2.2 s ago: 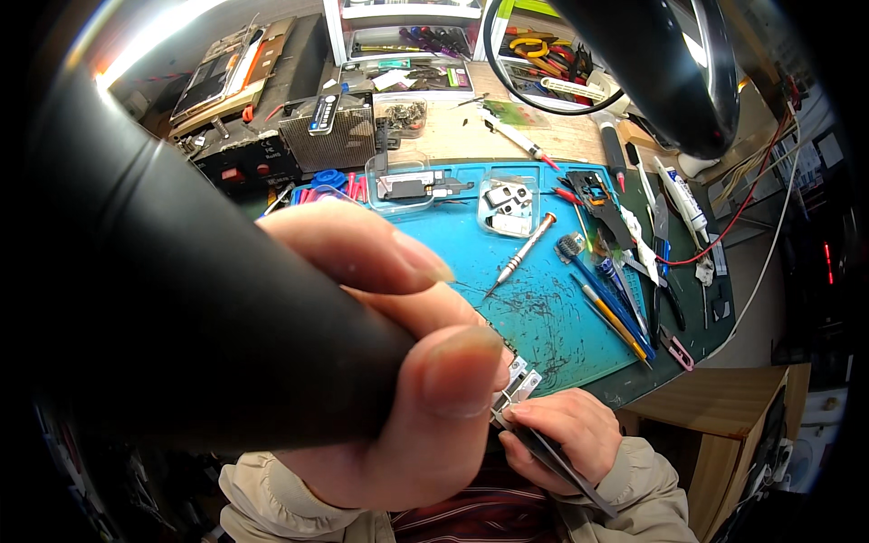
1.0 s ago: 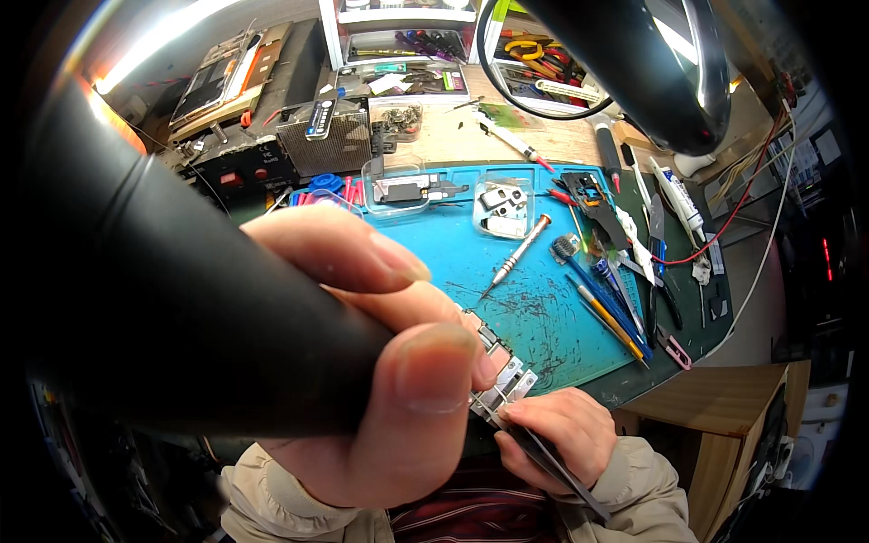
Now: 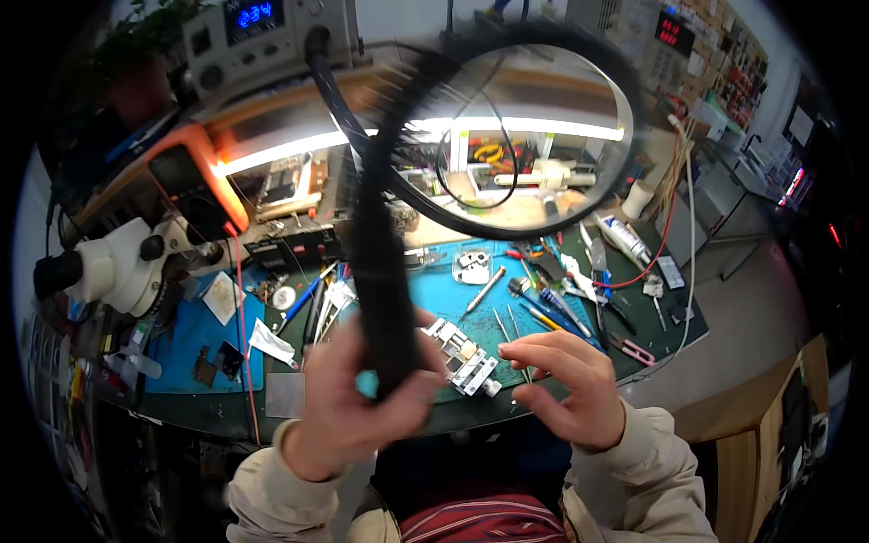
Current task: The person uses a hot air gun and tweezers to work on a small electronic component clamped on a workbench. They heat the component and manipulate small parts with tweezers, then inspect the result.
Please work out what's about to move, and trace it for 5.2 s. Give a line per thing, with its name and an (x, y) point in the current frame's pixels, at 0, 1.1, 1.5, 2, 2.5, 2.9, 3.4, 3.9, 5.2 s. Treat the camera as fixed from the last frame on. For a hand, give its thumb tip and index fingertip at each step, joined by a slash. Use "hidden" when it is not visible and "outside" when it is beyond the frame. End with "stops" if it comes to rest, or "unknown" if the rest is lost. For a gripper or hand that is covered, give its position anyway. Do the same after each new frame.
black hot air gun handpiece: (384, 299) outside hidden hidden hidden hidden hidden hidden hidden
metal tweezers: (516, 346) (497, 340) (497, 340) (497, 340) (518, 321) (509, 262) (505, 266) (500, 257) (507, 266)
metal clamp fixture with circuit board: (459, 358) (459, 358) (459, 358) (435, 361) (438, 363) (445, 354) stops
left hand: (436, 379)/(418, 324) (371, 350)/(354, 314) (406, 376)/(393, 309) (396, 376)/(422, 306) (401, 403)/(398, 328) (381, 332)/(380, 276) (375, 297)/(377, 268) (385, 323)/(378, 288) (406, 398)/(394, 306)
right hand: (509, 406)/(505, 348) outside outside (531, 297)/(549, 281) (532, 343)/(535, 317) (521, 279)/(530, 272) (515, 260)/(526, 251) (508, 256)/(513, 256) (520, 266)/(502, 251)

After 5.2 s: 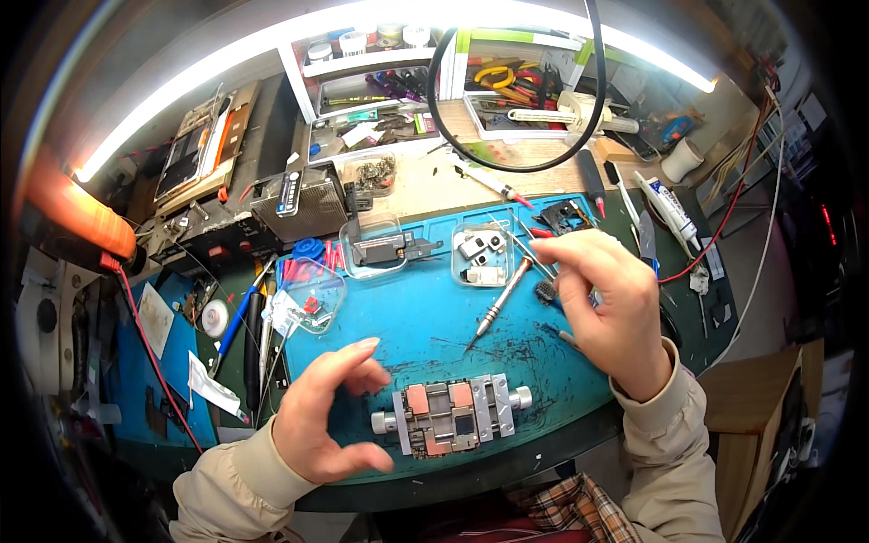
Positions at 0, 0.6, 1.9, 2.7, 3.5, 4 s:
metal clamp fixture with circuit board: (452, 415) (452, 416) (425, 412) (418, 412) (432, 382) (437, 382)
brown flat plate: (155, 415) (155, 415) (155, 415) (155, 415) (155, 415) (166, 396)
left hand: (402, 474)/(371, 341) (401, 455)/(407, 368) (384, 457)/(360, 409) (407, 467)/(359, 418) (172, 427)/(154, 417) (184, 401)/(158, 368)
right hand: (566, 269)/(543, 246) (516, 309)/(501, 290) (601, 226)/(603, 221) (621, 317)/(618, 294) (517, 392)/(452, 331) (497, 391)/(435, 343)

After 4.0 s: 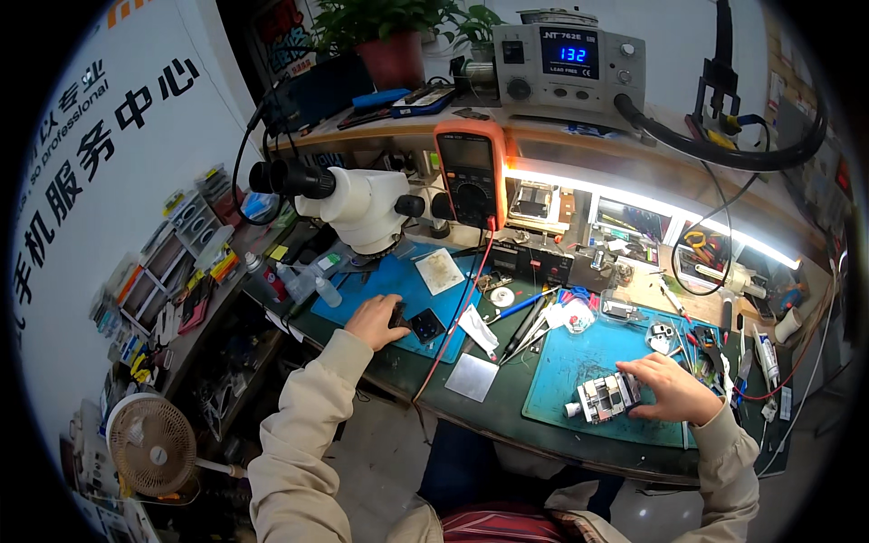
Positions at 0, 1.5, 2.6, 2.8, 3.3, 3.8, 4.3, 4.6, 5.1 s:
metal clamp fixture with circuit board: (606, 396) (599, 396) (599, 397) (603, 399) (604, 402) (481, 335) (412, 286) (387, 280) (387, 280)
black square plate: (426, 326) (422, 321) (479, 320) (488, 322) (490, 339) stops
brown flat plate: (396, 318) hidden (394, 320) (394, 320) (392, 320) (430, 357) hidden hidden hidden
small translucent plastic bottle: (327, 292) (327, 292) (327, 292) (327, 292) (327, 292) (327, 292) (327, 292) (332, 292) (283, 324)
left hand: (405, 330)/(399, 298) (423, 341)/(387, 308) (463, 319)/(462, 313) (472, 323)/(467, 323) (401, 326)/(391, 301) (427, 367)/(432, 329) (378, 348)/(383, 331) (353, 302)/(333, 269) (298, 336)/(279, 300)
right hand: (633, 417)/(620, 369) (626, 408)/(617, 368) (626, 412)/(618, 369) (626, 417)/(616, 372) (620, 430)/(624, 392) (494, 378)/(514, 336) (417, 310)/(432, 276) (394, 328)/(406, 284) (366, 387)/(369, 349)

